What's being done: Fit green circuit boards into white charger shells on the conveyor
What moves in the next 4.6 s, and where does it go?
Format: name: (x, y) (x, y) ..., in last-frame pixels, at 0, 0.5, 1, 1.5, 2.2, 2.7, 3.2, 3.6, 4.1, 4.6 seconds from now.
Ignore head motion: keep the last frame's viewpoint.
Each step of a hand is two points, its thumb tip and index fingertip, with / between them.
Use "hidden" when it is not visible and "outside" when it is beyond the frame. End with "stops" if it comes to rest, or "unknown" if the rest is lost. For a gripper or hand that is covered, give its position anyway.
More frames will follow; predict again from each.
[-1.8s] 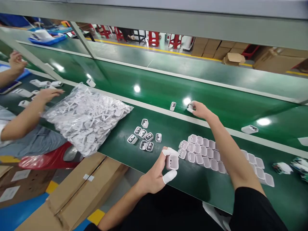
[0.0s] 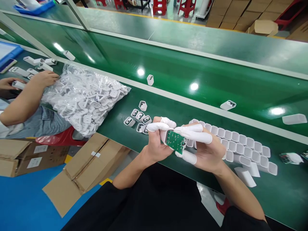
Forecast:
white charger shell: (166, 137) (167, 137) (171, 132) (172, 125) (184, 119) (176, 113) (174, 111) (176, 108) (181, 82) hidden
green circuit board: (175, 141) (174, 140) (172, 132) (172, 124) hidden hidden hidden hidden hidden hidden
left hand: (187, 145)/(168, 130) (187, 145)/(168, 129) (187, 139)/(172, 124) (176, 134)/(175, 122) (202, 139)/(189, 126) (205, 130)/(192, 115) (198, 127)/(189, 114) (202, 123)/(191, 112) (194, 92)/(191, 85) (185, 93)/(187, 83)
right hand: (173, 152)/(182, 133) (173, 149)/(180, 132) (176, 140)/(178, 121) (181, 135)/(173, 136) (210, 132)/(200, 117) (211, 122)/(203, 111) (210, 122)/(199, 113) (216, 114)/(200, 111) (298, 87)/(236, 86) outside

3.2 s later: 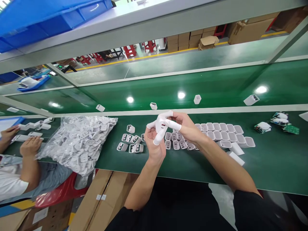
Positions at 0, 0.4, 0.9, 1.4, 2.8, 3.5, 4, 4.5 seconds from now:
white charger shell: (162, 124) (163, 120) (163, 98) hidden (117, 89) stops
white charger shell: (197, 99) (197, 99) (197, 99) (197, 99) (191, 89) (217, 155) (173, 169) (171, 169)
left hand: (159, 130)/(157, 123) (161, 127)/(159, 121) (165, 104)/(160, 100) (162, 106)/(161, 99) (188, 95)/(182, 91) (218, 172)/(231, 166) (179, 181)/(183, 167) (178, 178)/(181, 166)
right hand: (161, 124)/(159, 120) (163, 118)/(160, 119) (204, 85)/(181, 93) (245, 73)/(207, 82) (273, 120)/(280, 123) unknown

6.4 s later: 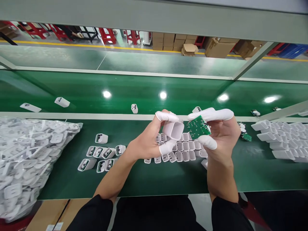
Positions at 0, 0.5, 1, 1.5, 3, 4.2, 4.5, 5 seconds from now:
white charger shell: (174, 130) (170, 127) (170, 127) (172, 130) (186, 127) (189, 133) hidden (145, 105)
green circuit board: (198, 127) (188, 134) (185, 134) (182, 133) hidden hidden hidden hidden
left hand: (175, 141)/(180, 122) (172, 138)/(176, 118) (171, 136)/(178, 118) (177, 141)/(180, 121) (181, 134)/(174, 124) (173, 130)/(169, 124) (168, 112)/(158, 112) (149, 104)/(149, 100)
right hand: (195, 143)/(204, 117) (178, 150)/(199, 127) (175, 149)/(196, 126) (171, 142)/(186, 123) (183, 128)/(178, 118) (175, 121)/(170, 118) (179, 112)/(175, 102) (204, 105)/(187, 102)

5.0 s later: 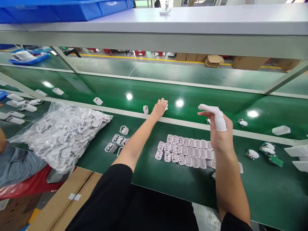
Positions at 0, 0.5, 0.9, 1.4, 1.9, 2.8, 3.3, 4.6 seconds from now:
white charger shell: (165, 106) (112, 99) stops
green circuit board: (208, 121) (208, 121) (206, 118) (275, 117) (245, 138) (232, 127) (207, 131) (181, 137)
white charger shell: (170, 138) (170, 138) (170, 138) (170, 138) (170, 138) (170, 138) (171, 128) (173, 136)
left hand: (166, 108)/(167, 104) (183, 110)/(184, 108) (194, 118)/(199, 118) (228, 120)/(217, 111) (193, 124)/(193, 134) (161, 137)/(167, 131) (172, 135)/(173, 125) (175, 140)/(182, 127)
right hand: (218, 111)/(202, 107) outside/(291, 108) outside/(302, 112) (224, 117)/(229, 107) (197, 139)/(193, 123) (206, 127)/(206, 114) (190, 142)/(199, 123) (175, 147)/(180, 131)

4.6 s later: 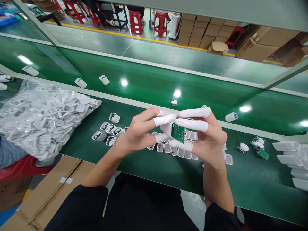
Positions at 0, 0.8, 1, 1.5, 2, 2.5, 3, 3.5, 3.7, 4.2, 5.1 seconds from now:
green circuit board: (178, 132) (171, 118) hidden hidden hidden hidden hidden hidden hidden hidden hidden
white charger shell: (167, 128) (165, 129) (177, 129) (210, 135) hidden hidden hidden (134, 90) (133, 88) (93, 85) (93, 85)
green circuit board: (174, 102) (174, 102) (174, 102) (174, 102) (174, 102) (174, 102) (174, 102) (139, 93) (130, 90) (118, 87) (134, 117)
white charger shell: (190, 105) (190, 105) (190, 105) (190, 105) (190, 105) (190, 105) (190, 105) (190, 105) (190, 105) (139, 96) (127, 135)
left hand: (169, 132)/(180, 118) (172, 148)/(170, 114) (175, 148)/(171, 120) (178, 135)/(167, 121) (176, 129)/(167, 122) (180, 130)/(171, 121) (179, 135)/(169, 120) (140, 95)/(139, 89) (136, 93)/(135, 89) (123, 94)/(120, 87) (135, 120)/(139, 117)
right hand: (169, 140)/(176, 122) (169, 135)/(172, 120) (184, 140)/(178, 115) (179, 120)/(174, 116) (174, 119)/(170, 117) (174, 119)/(174, 119) (173, 121)/(172, 120) (190, 111)/(178, 105) (192, 109)/(181, 106) (137, 95)/(141, 91) (141, 125)/(140, 115)

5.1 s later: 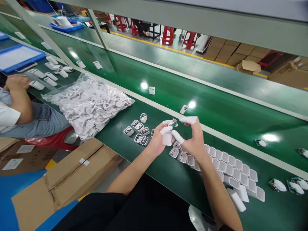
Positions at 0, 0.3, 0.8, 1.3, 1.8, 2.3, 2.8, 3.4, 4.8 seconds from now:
green circuit board: (174, 123) (171, 132) (174, 133) (185, 134) (181, 139) (176, 142) (175, 142) (174, 141) (173, 140)
white charger shell: (167, 138) (159, 137) (163, 141) (167, 140) (170, 139) (170, 142) (170, 143) (172, 143) (173, 144)
left hand: (173, 125)/(173, 123) (174, 142)/(167, 124) (176, 148)/(167, 124) (176, 148)/(166, 131) (176, 147)/(174, 132) (178, 151)/(176, 134) (179, 152)/(176, 135) (179, 152)/(177, 138) (176, 157)/(173, 134)
right hand: (175, 131)/(177, 122) (176, 141)/(174, 136) (172, 146)/(175, 125) (179, 147)/(184, 127) (177, 152)/(184, 134) (176, 152)/(179, 138) (176, 152)/(178, 140) (176, 152)/(175, 135) (177, 146)/(175, 153)

